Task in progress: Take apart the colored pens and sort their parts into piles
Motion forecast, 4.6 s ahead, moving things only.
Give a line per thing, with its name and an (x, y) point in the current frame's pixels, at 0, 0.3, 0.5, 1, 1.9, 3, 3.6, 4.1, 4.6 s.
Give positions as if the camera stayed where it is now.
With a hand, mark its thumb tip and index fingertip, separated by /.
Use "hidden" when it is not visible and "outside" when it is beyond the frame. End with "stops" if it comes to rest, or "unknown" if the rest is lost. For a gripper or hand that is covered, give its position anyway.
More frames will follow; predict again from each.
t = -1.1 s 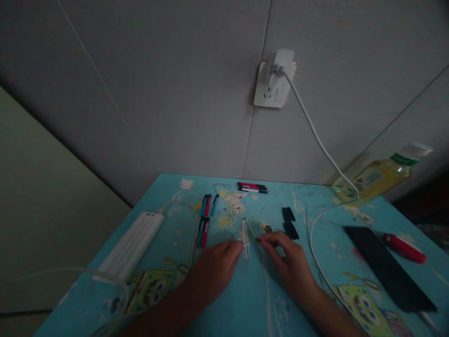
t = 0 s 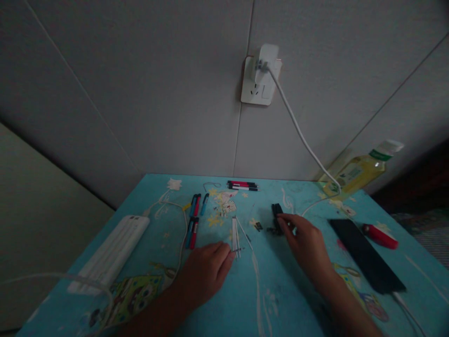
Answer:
black pen grip: (289, 225) (297, 230) (297, 231) (288, 215) (252, 240) (241, 254) stops
left hand: (232, 255)/(227, 264) (233, 257)/(225, 266) (233, 256)/(225, 266) (231, 251)/(233, 246) (230, 250)/(229, 256) (236, 261)/(238, 257) (236, 263)/(239, 257) (236, 263)/(239, 255) (236, 259)/(240, 251)
right hand: (281, 223)/(278, 219) (288, 228)/(288, 231) (288, 230)/(290, 234) (291, 221)/(290, 223) (262, 240)/(258, 238) (250, 254)/(253, 264) (249, 259)/(249, 264) (249, 261)/(245, 259) (250, 257)/(249, 260)

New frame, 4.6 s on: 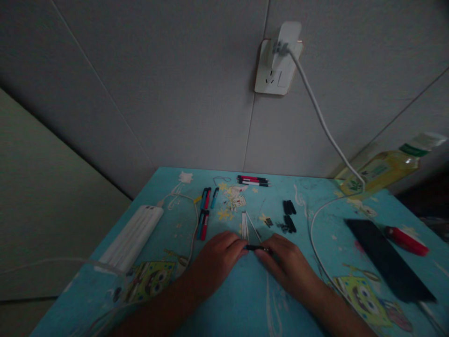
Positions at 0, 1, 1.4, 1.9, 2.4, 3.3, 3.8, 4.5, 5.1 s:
black pen grip: (255, 248) (247, 237) (251, 246) (252, 242) (249, 241) (251, 244) stops
left hand: (246, 253)/(250, 246) (240, 242)/(241, 238) (244, 250)/(247, 245) (243, 248)/(247, 242) (242, 249)/(244, 243) (244, 251)/(248, 242) stops
right hand: (260, 252)/(259, 255) (276, 244)/(263, 234) (261, 250)/(256, 251) (286, 230)/(286, 230) (289, 232)/(288, 234) (265, 244)/(260, 243) (263, 244)/(264, 257) (261, 249)/(258, 245) (261, 249)/(259, 250)

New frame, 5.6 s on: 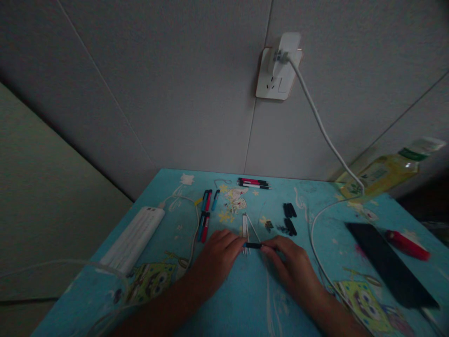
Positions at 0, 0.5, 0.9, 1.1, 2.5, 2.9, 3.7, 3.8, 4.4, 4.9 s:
blue pen barrel with refill: (244, 245) hidden hidden hidden hidden (236, 241) (236, 234) (236, 235) (246, 249) (246, 251)
black pen grip: (254, 245) (255, 247) (254, 249) (254, 252) (253, 248) (255, 250) (244, 261) (244, 265) (245, 284) (244, 285)
small pen tip cone: hidden hidden hidden hidden hidden (264, 254) (249, 275) (247, 278) (245, 301) (244, 300)
left hand: (242, 250)/(249, 242) (243, 250)/(250, 241) (244, 252)/(250, 247) (244, 254)/(250, 249) (242, 247)/(248, 242) (238, 245)/(249, 239) (241, 238)/(224, 208) (242, 241)/(224, 208) (254, 261)/(247, 223) (253, 261)/(248, 224)
right hand: (266, 250)/(263, 254) (265, 248)/(264, 259) (261, 256)/(255, 254) (260, 257)/(258, 264) (261, 252)/(266, 269) (266, 246)/(268, 275) (248, 270)/(253, 299) (253, 263)/(259, 293) (258, 255)/(258, 278) (257, 257)/(259, 279)

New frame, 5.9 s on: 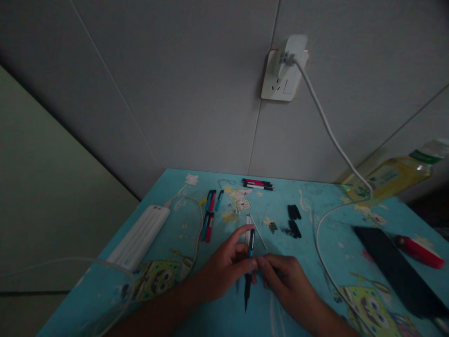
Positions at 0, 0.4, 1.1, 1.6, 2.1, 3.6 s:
blue pen barrel with refill: (251, 254) (251, 254) (251, 255) (253, 256) (238, 237) (256, 190)
black pen grip: (248, 289) (247, 290) (248, 290) (250, 291) (252, 258) (267, 192)
left hand: (257, 263)/(255, 228) (257, 264)/(254, 229) (258, 266)/(255, 227) (259, 266)/(255, 231) (247, 245)/(229, 214) (241, 258)/(243, 259)
right hand: (259, 261)/(258, 284) (258, 261)/(258, 284) (258, 261)/(258, 285) (258, 260)/(257, 284) (256, 267)/(252, 253) (271, 194)/(270, 194)

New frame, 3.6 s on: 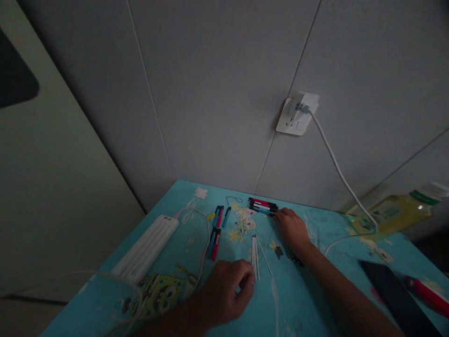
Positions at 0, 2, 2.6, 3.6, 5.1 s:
red pen barrel: (215, 246) (217, 232) (224, 236) (254, 240) (248, 253)
left hand: (248, 281)/(251, 283) (220, 244)/(223, 235) (220, 250)/(227, 239) (256, 236)/(243, 220) (255, 260)/(257, 259)
right hand: (277, 217)/(275, 216) (266, 296)/(272, 314) (246, 234)/(247, 224) (265, 267)/(256, 262) (269, 267)/(264, 254)

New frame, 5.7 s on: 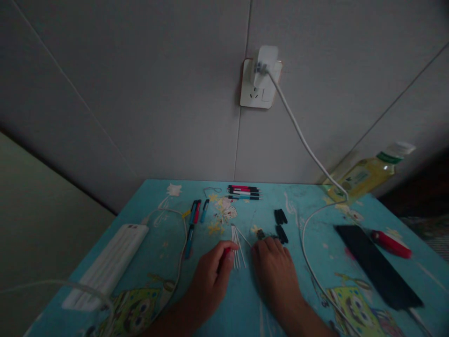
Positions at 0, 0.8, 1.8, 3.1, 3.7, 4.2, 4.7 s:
red pen barrel: (230, 247) (237, 263) (233, 264) (232, 268) hidden hidden hidden
white ink refill: (244, 238) (249, 244) (243, 253) (243, 257) (245, 254) (244, 253) (233, 243)
left hand: (233, 253)/(238, 249) (245, 267)/(249, 268) (243, 263)/(245, 270) (245, 266)/(243, 279) (246, 263)/(241, 283) (246, 263)/(243, 277) (236, 250)/(234, 271)
right hand: (261, 250)/(257, 255) (250, 252)/(244, 252) (248, 254)/(240, 248) (245, 255)/(244, 264) (248, 251)/(244, 257) (246, 256)/(247, 266) (261, 244)/(257, 239)

